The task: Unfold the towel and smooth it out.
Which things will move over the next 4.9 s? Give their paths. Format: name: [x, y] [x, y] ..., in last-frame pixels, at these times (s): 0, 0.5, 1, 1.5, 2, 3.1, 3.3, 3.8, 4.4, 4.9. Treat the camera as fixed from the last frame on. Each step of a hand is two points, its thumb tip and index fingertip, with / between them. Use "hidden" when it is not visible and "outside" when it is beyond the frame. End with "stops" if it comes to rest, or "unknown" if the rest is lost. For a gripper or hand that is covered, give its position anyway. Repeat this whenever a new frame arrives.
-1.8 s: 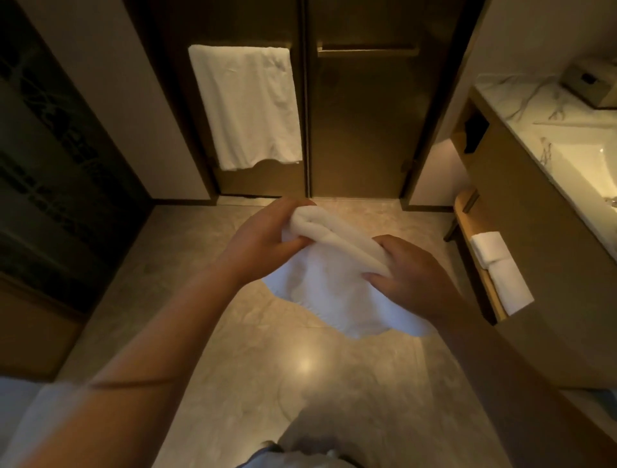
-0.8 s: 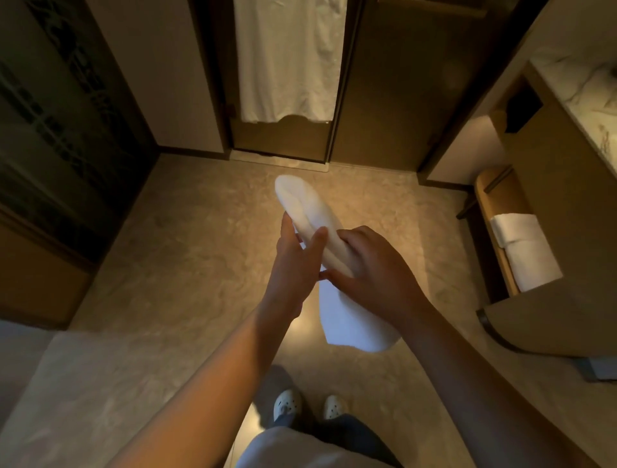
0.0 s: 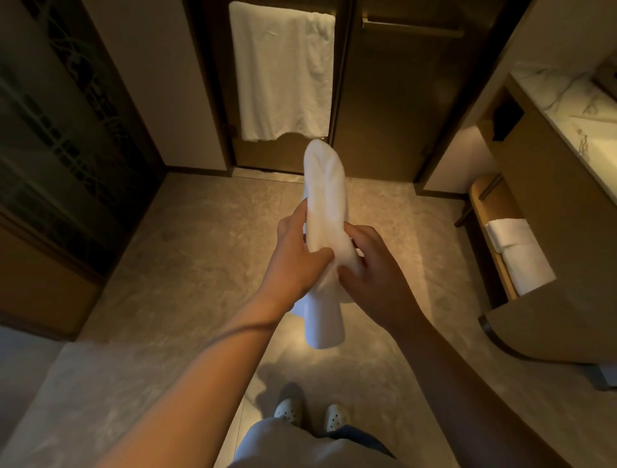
white towel: [325, 241] [328, 223] [349, 220] [349, 261] [352, 266] [374, 226] [370, 235] [361, 243] [353, 258] [370, 232]
left hand: [333, 250]/[318, 198] [297, 227]/[301, 183] [302, 218]/[316, 182] [351, 228]/[351, 195] [364, 228]/[355, 190] [338, 197]/[343, 187] [338, 186]/[340, 181] [359, 205]/[362, 197] [360, 213]/[359, 203] [331, 229]/[328, 222]
right hand: [333, 259]/[339, 226] [382, 229]/[390, 202] [411, 220]/[413, 190] [363, 228]/[364, 200] [363, 235]/[362, 213] [409, 206]/[411, 191] [407, 222]/[413, 205] [377, 230]/[383, 192] [368, 216]/[360, 210] [399, 193]/[393, 187]

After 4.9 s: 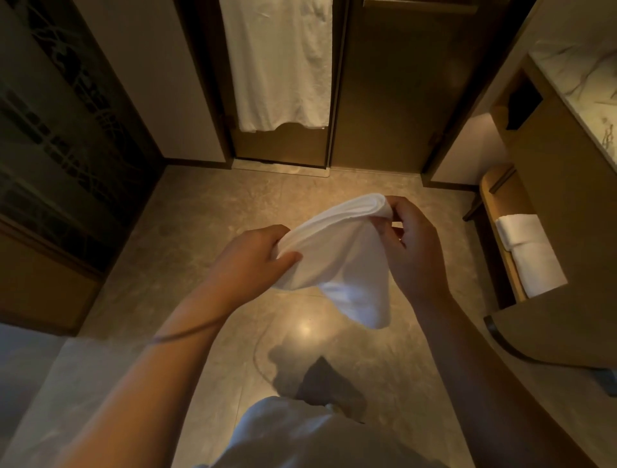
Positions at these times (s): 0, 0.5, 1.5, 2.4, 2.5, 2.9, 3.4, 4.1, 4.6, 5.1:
white towel: [342, 256] [320, 257] [327, 251] [330, 253] [332, 255] [329, 264] [330, 273] [302, 304] [316, 307] [320, 318]
left hand: [298, 252]/[298, 241] [322, 229]/[321, 229] [331, 223]/[349, 219] [295, 216]/[311, 217] [284, 209]/[300, 212] [241, 218]/[246, 216] [233, 224]/[239, 221] [294, 246]/[300, 245] [313, 263]/[319, 264] [325, 269]/[328, 274]
right hand: [376, 212]/[370, 204] [362, 226]/[395, 207] [325, 253]/[332, 217] [358, 230]/[348, 230] [378, 225]/[365, 226] [435, 237]/[428, 235] [441, 247]/[439, 235] [330, 273]/[326, 273] [333, 268]/[332, 262] [337, 270]/[338, 268]

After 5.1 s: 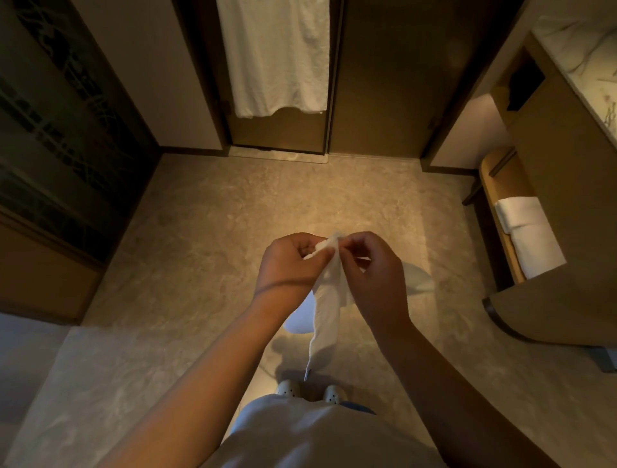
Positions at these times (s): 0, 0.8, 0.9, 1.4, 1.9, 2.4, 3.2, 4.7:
white towel: [326, 294] [317, 289] [318, 290] [327, 298] [331, 279] [355, 286] [402, 300] [465, 146]
left hand: [330, 246]/[333, 250] [324, 242]/[337, 250] [320, 246]/[337, 252] [321, 242]/[332, 243] [280, 218]/[292, 223] [263, 218]/[275, 222] [314, 214]/[322, 213] [415, 98]/[421, 100]
right hand: [342, 247]/[342, 245] [327, 260]/[328, 252] [335, 261]/[329, 252] [348, 253]/[336, 252] [404, 242]/[392, 236] [457, 248]/[448, 245] [515, 253]/[503, 251] [540, 141]/[535, 142]

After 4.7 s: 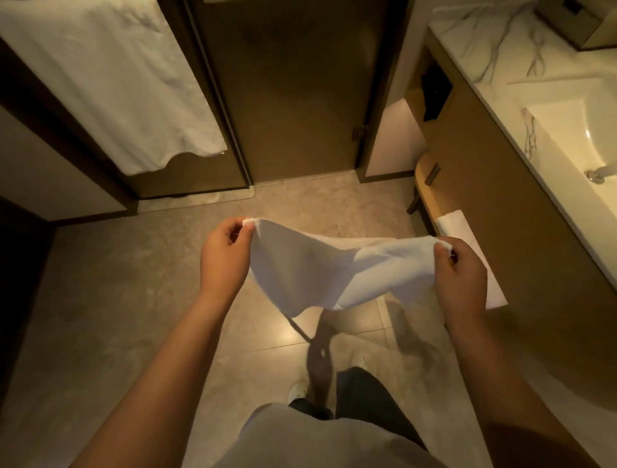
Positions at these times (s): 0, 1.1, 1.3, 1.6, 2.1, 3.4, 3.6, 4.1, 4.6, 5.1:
white towel: [337, 272] [325, 149] [304, 131] [298, 115] [309, 120] [306, 147] [299, 160] [306, 166] [311, 147] [307, 171]
left hand: [248, 220]/[258, 220] [253, 109]/[262, 109] [244, 93]/[251, 93] [233, 83]/[239, 83] [239, 88]/[238, 93] [218, 128]/[217, 135] [224, 140]/[223, 145] [238, 140]/[239, 144] [252, 128]/[251, 132] [265, 151]/[265, 152]
right hand: [438, 244]/[435, 238] [387, 110]/[383, 113] [369, 94]/[366, 98] [359, 83]/[361, 87] [369, 77]/[374, 84] [372, 113]/[368, 111] [368, 121]/[366, 123] [363, 131]/[361, 131] [356, 117]/[354, 117] [348, 146]/[346, 143]

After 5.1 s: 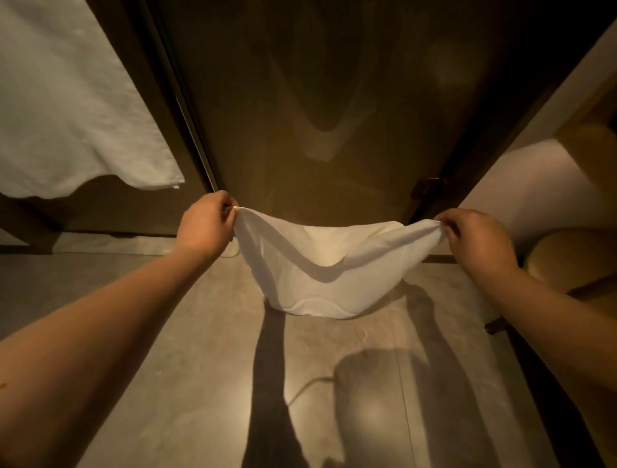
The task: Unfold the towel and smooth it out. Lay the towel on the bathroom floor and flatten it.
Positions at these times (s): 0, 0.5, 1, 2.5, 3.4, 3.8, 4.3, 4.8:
white towel: [326, 268] [320, 321] [308, 326] [317, 313] [310, 333] [309, 346] stops
left hand: [236, 206]/[237, 207] [253, 303]/[252, 302] [250, 355]/[247, 357] [281, 343]/[287, 330] [272, 355]/[273, 353] [260, 381]/[260, 377] [272, 391]/[272, 377] [283, 351]/[282, 328]
right hand: [437, 228]/[432, 218] [389, 308]/[386, 302] [365, 368]/[366, 363] [365, 342]/[363, 341] [354, 367]/[353, 364] [348, 394]/[343, 388] [335, 389]/[336, 375] [341, 345]/[341, 326]

